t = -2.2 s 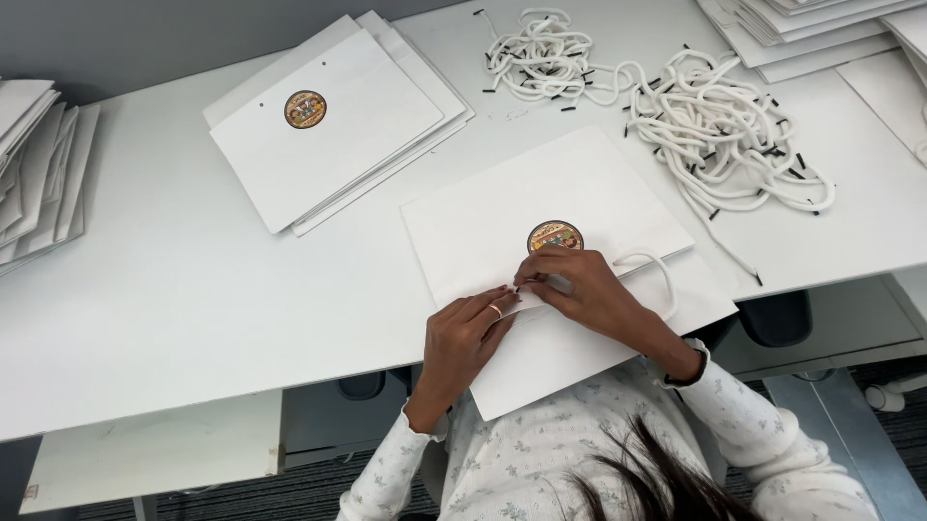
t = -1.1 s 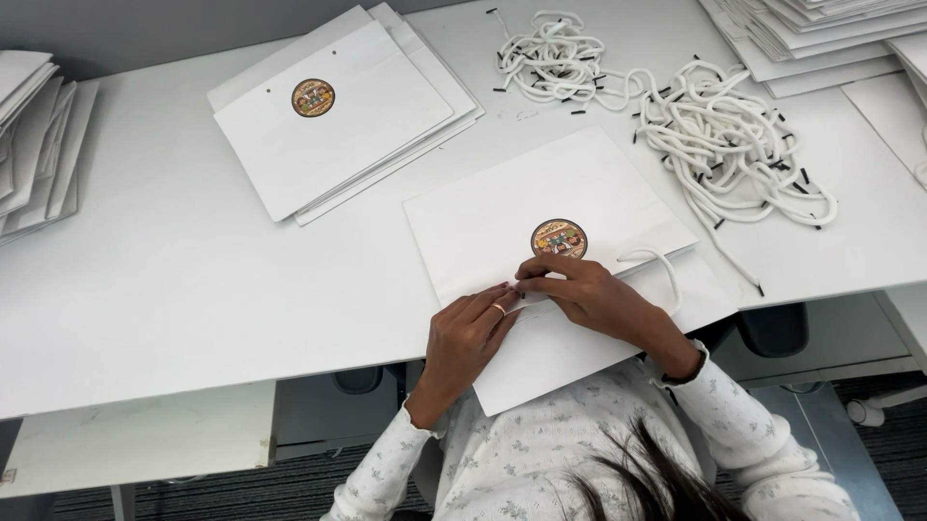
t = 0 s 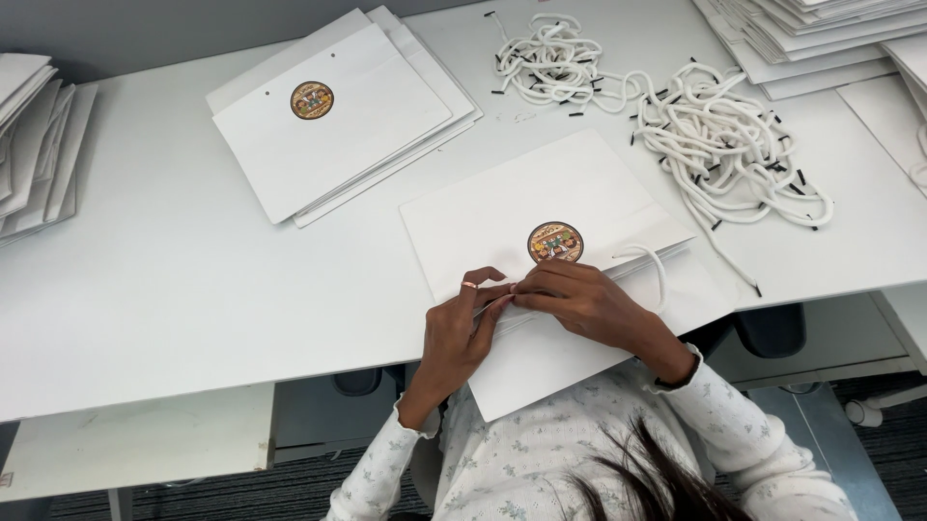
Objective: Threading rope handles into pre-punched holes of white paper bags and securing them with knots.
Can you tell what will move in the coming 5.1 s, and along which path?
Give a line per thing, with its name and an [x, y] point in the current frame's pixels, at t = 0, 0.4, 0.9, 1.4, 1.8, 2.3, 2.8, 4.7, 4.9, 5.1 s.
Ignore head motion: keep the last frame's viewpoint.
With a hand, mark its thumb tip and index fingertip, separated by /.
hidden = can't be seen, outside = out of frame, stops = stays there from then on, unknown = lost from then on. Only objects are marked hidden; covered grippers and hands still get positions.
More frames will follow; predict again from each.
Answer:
white rope with black tips: [662, 282] [661, 281] [613, 257] [569, 233] stops
white rope with black tips: hidden hidden hidden hidden [756, 198] [773, 170] [550, 377] [766, 278] [667, 296] [563, 340]
left hand: [503, 296]/[495, 277] [502, 297]/[501, 285] [506, 301]/[504, 292] [499, 314]/[515, 284] [503, 315]/[516, 290] [509, 314]/[516, 295] [566, 379]/[572, 320] [530, 334]/[520, 283] [523, 335]/[511, 288] [520, 322]/[513, 297]
right hand: [538, 300]/[518, 297] [536, 305]/[519, 300] [572, 275]/[556, 275] [768, 185]/[786, 151] [747, 195]/[763, 191] [786, 159]/[787, 166] [580, 382]/[568, 356] [855, 277]/[872, 267] [688, 269]/[695, 262] [574, 315]/[559, 301]

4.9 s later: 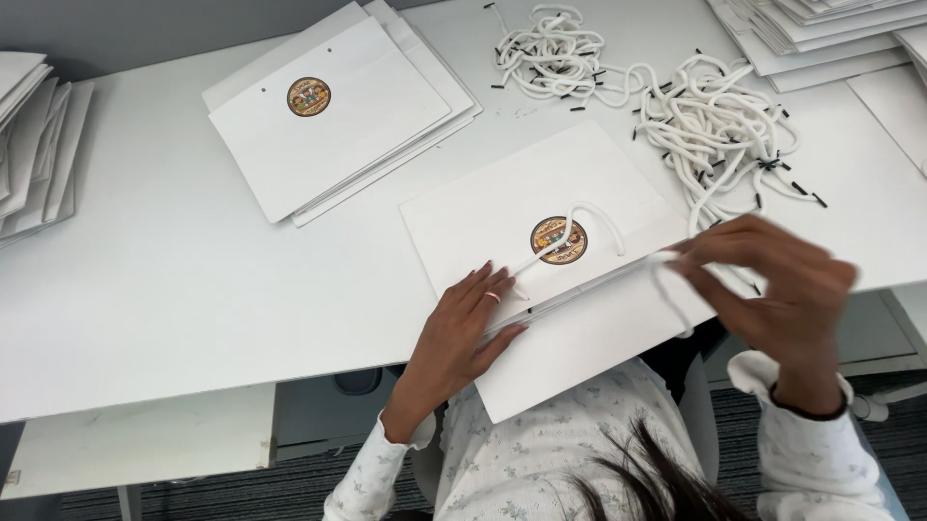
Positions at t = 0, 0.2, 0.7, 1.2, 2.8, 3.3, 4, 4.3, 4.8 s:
white paper bag with round logo: [568, 269] [566, 268] [566, 266] [567, 264] [567, 265] [588, 254] [582, 251] [557, 246] [560, 256]
white rope with black tips: [662, 287] [559, 333] [543, 340] [544, 340] [681, 296] [698, 291] [724, 285] [636, 272] [623, 288]
left hand: [520, 329]/[508, 281] [517, 315]/[510, 290] [504, 294]/[505, 278] [502, 290]/[504, 278] [497, 287]/[502, 273] [525, 296]/[529, 266] [640, 203]/[660, 168] [599, 181]/[608, 152] [611, 211]/[608, 212]
right hand: [683, 259]/[689, 252] [570, 308]/[555, 293] [542, 305]/[527, 296] [544, 321]/[527, 299] [855, 278]/[845, 288] unknown

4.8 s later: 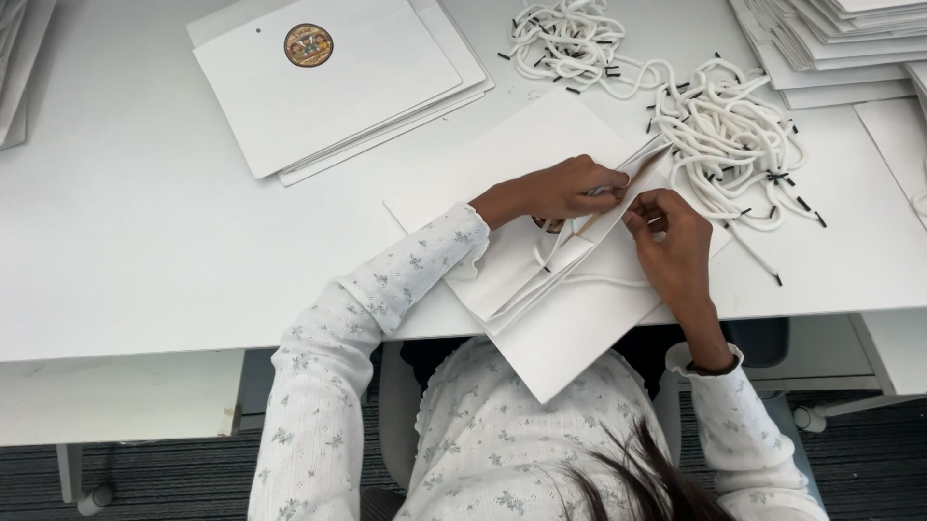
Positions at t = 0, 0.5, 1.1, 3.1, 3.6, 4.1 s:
left hand: [615, 202]/[610, 202] [625, 208]/[630, 204] [620, 192]/[606, 205] unknown
right hand: [625, 216]/[634, 207] [634, 213]/[651, 197] [617, 212]/[628, 187] unknown

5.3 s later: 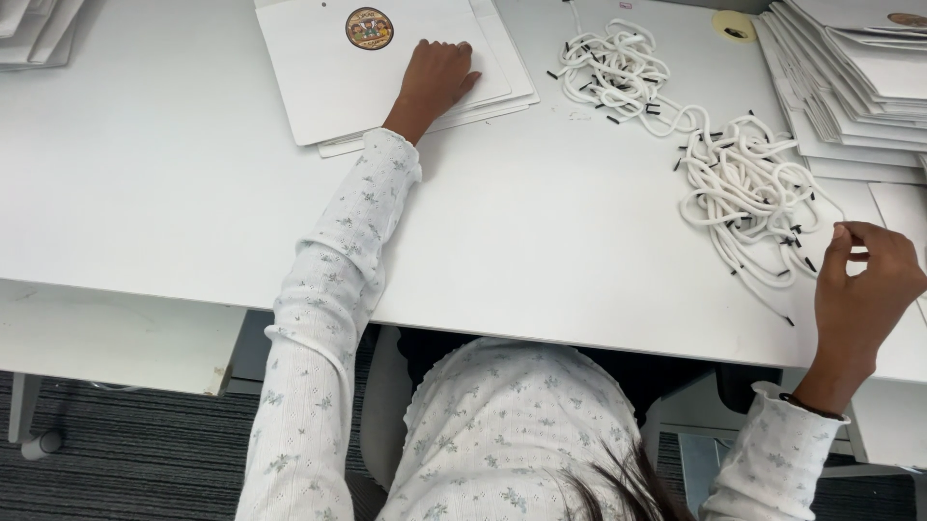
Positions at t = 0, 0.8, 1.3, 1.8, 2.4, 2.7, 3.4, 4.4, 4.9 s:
white paper bag with round logo: [382, 52] [377, 53] [498, 147] [580, 267] [565, 307] [552, 317] [545, 330] [544, 332] [561, 343]
white rope with black tips: [820, 195] [829, 185] [847, 156] [754, 234] [650, 322] [652, 339] [728, 292] [731, 295] [749, 323]
left hand: [474, 74]/[454, 60] [489, 84]/[506, 62] [643, 218]/[672, 196] [568, 159]/[577, 152] [640, 257]/[639, 232] [621, 243]/[624, 251] [619, 269]/[612, 279] [589, 283]/[599, 267] [516, 282]/[513, 265]
right hand: [843, 244]/[838, 236] [802, 240]/[840, 216] [795, 232]/[876, 180] unknown

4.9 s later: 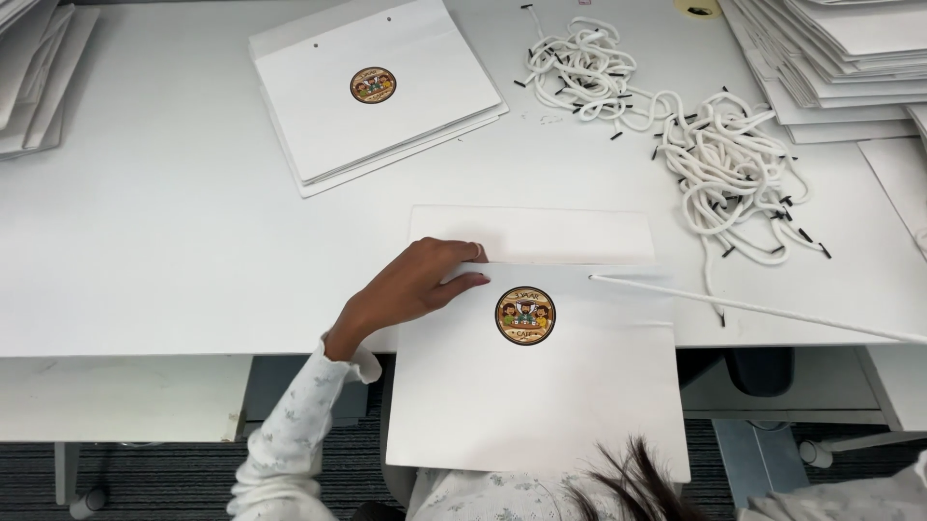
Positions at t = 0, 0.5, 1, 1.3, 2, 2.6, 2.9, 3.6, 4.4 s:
white paper bag with round logo: [533, 342] [587, 325] stops
white rope with black tips: [724, 297] [746, 325] [655, 295] [647, 298] [643, 303] [648, 306] [650, 305] [652, 306] [611, 341]
left hand: [487, 286]/[484, 270] [525, 272]/[517, 262] [533, 270]/[530, 261] [529, 269]/[525, 261] [524, 258]/[522, 263] [524, 257]/[528, 254] [522, 260]/[525, 253] [517, 257]/[510, 270] [521, 260]/[514, 261]

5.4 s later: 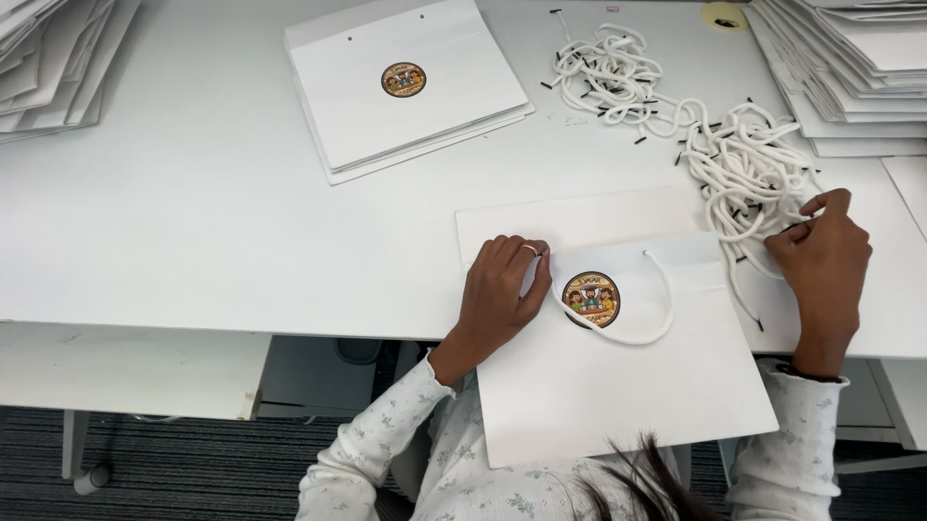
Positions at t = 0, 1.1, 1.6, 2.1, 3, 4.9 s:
white paper bag with round logo: [605, 326] [608, 327] [614, 329] [610, 336] [624, 340] [637, 340]
white rope with black tips: [768, 239] [782, 218] [785, 397] [751, 348] [704, 401] hidden
left hand: [544, 261]/[541, 255] [561, 276]/[559, 270] [661, 438]/[682, 413] [614, 302]/[607, 250] [609, 346]/[621, 341] [629, 362]/[642, 340]
right hand: [781, 245]/[807, 224] [860, 215]/[865, 221] [871, 402]/[875, 390] [878, 299]/[887, 289] [691, 311]/[696, 292] unknown

